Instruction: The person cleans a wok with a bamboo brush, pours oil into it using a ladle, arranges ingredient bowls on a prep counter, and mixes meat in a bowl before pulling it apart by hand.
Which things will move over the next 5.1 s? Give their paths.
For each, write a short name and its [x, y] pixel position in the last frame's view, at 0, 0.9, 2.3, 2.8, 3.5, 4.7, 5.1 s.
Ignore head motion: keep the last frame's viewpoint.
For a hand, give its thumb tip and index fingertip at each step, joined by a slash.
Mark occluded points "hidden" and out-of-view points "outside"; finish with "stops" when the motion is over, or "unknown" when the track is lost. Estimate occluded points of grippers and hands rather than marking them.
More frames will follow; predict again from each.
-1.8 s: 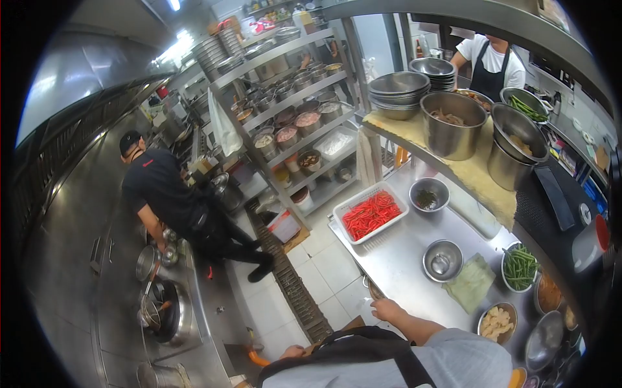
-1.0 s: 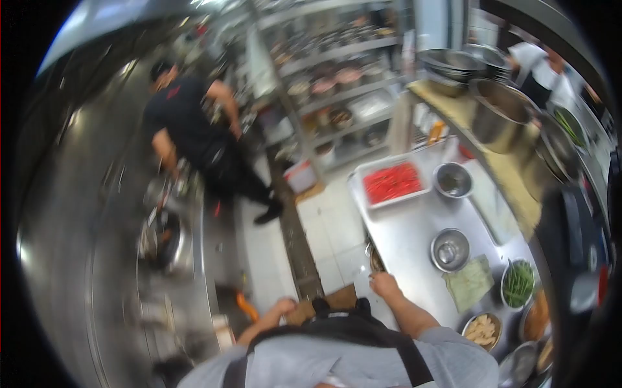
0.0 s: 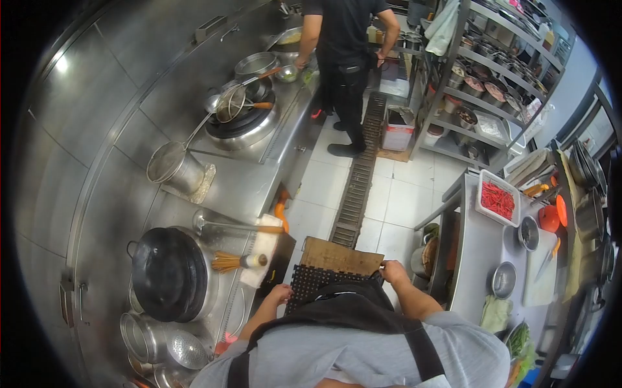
long-handled wire mesh strainer: [167, 161] [167, 161] [122, 212] [162, 274] stops
steel ladle with wooden grip: [202, 222] [202, 222] [202, 222] [202, 222] [189, 210] [179, 163] [171, 166]
left hand: [293, 290]/[293, 286] [292, 266]/[294, 263] [161, 193]/[159, 188] [189, 282]/[192, 278] [320, 347]/[324, 348] [324, 323]/[330, 323] [290, 337]/[293, 335]
right hand: [382, 268]/[382, 263] [349, 204]/[349, 201] [373, 200]/[374, 197] [300, 217]/[299, 212] [249, 210]/[246, 207] [169, 140]/[169, 136] [165, 131]/[164, 124]

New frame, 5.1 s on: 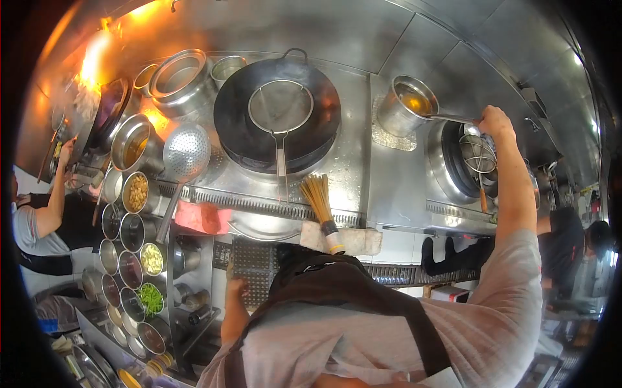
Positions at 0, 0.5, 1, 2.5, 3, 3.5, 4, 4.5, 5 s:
steel ladle with wooden grip: [414, 103] [418, 91] [343, 67] [418, 105] [415, 106] [419, 92] [349, 66] [288, 82] [399, 64]
left hand: [244, 276]/[246, 277] [239, 285]/[242, 285] [235, 282]/[238, 284] [248, 286]/[251, 288] [252, 288]/[253, 291] [244, 278]/[244, 281] [237, 279]/[240, 282] [239, 287]/[241, 290] [245, 278]/[247, 280]
right hand: [478, 122]/[485, 119] [492, 130]/[496, 125] [459, 112]/[458, 100] [465, 111]/[466, 111] [469, 117]/[478, 109] [493, 132]/[498, 129] [461, 111]/[462, 103] [407, 69]/[396, 58] [493, 78]/[486, 71]

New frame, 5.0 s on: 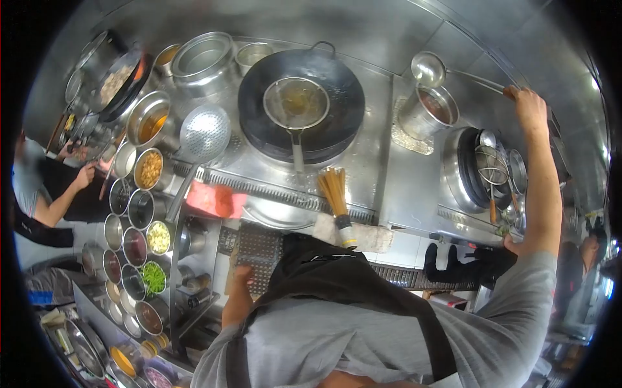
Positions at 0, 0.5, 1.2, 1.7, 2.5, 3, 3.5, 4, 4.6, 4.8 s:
steel ladle with wooden grip: [428, 69] [431, 103] [439, 109] [440, 88] [323, 79] [423, 58] [434, 104] [429, 105] [437, 77] [405, 64]
right hand: [516, 94]/[509, 86] [489, 121]/[488, 120] [495, 134]/[504, 128] [513, 139]/[518, 137] [435, 86]/[431, 79] [520, 93]/[510, 80] [485, 118]/[487, 119] [479, 123]/[486, 118] [514, 134]/[520, 131] [502, 124]/[506, 122]

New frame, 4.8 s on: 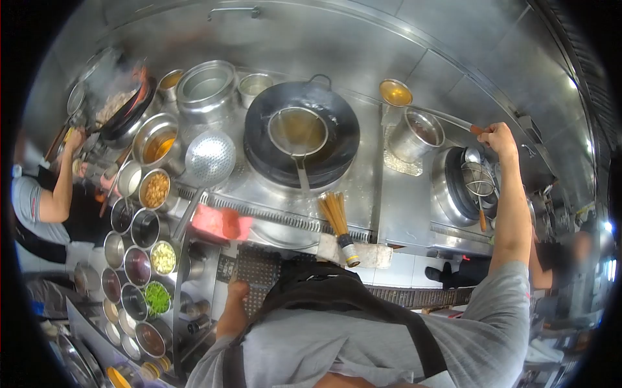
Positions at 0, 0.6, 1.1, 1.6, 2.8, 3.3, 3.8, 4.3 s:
long-handled wire mesh strainer: [297, 131] [297, 131] [297, 131] [297, 131] [325, 103] [319, 136] [294, 129] [331, 90]
steel ladle with wooden grip: [396, 93] [328, 99] [392, 100] [343, 193] [349, 194] stops
left hand: [247, 287]/[246, 289] [243, 309]/[244, 310] [246, 309]/[246, 303] [237, 305]/[235, 304] [230, 298]/[228, 296] [244, 300]/[243, 300] stops
right hand: [482, 137]/[485, 134] [439, 111]/[436, 103] [438, 217]/[439, 213] [371, 283]/[377, 274] [351, 165]/[350, 163] [367, 197]/[363, 194] [337, 190]/[335, 189] [372, 164]/[370, 161]

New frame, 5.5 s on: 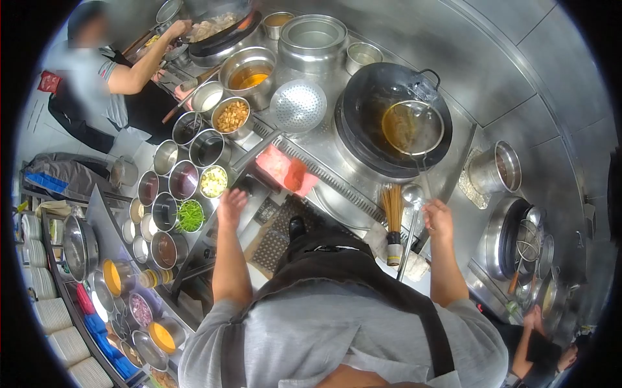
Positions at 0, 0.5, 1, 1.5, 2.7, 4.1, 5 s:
long-handled wire mesh strainer: [413, 127] [403, 99] [480, 99] [505, 133] [512, 164] stops
steel ladle with wooden grip: [414, 194] [414, 194] [414, 194] [414, 194] [459, 167] hidden [457, 174]
perforated steel skimmer: [297, 106] [299, 105] [298, 110] [319, 67] [294, 107] stops
small round metal sieve: [364, 54] [364, 54] [364, 54] [364, 54] [364, 54] [370, 31] [366, 61]
left hand: [226, 188]/[233, 187] [237, 158]/[242, 162] [267, 157]/[269, 157] [294, 112]/[290, 101] [252, 190]/[252, 182] [232, 260]/[231, 261] [254, 267]/[251, 261]
right hand: [428, 200]/[426, 197] [411, 162]/[411, 160] [467, 176]/[469, 169] [481, 200]/[485, 193] [428, 257]/[430, 256] [377, 31]/[380, 32] [443, 236]/[450, 230]

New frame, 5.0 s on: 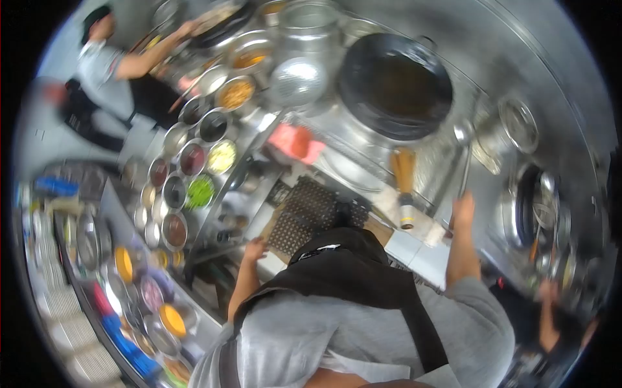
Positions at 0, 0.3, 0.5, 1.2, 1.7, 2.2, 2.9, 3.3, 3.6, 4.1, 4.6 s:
bowl of green beans: hidden outside outside outside outside outside [224, 377] [237, 376] stops
steel bowl of pale food chunks: hidden [218, 367] [218, 367] [218, 367] [218, 367] [218, 367] [218, 367] [217, 342] stops
steel bowl of browned meat: hidden [180, 369] [180, 369] [180, 369] [180, 369] [180, 369] [180, 369] [180, 369] [180, 369] [180, 370] [204, 380]
left hand: [265, 242]/[263, 236] [257, 290]/[260, 289] [260, 306]/[257, 301] [286, 334]/[283, 332] [249, 375]/[249, 373] outside [237, 381]/[237, 379] [255, 384]/[258, 381] [199, 382]/[200, 381] [189, 374]/[191, 371] [215, 387]/[217, 385]
right hand: [457, 197]/[463, 190] [422, 229]/[426, 219] [374, 227]/[371, 217] [274, 227]/[271, 226] [286, 223]/[282, 221] [283, 257]/[280, 253] [228, 336]/[216, 342] [220, 331]/[211, 335] [218, 328]/[205, 333] [294, 256]/[289, 251] [226, 318]/[219, 315]

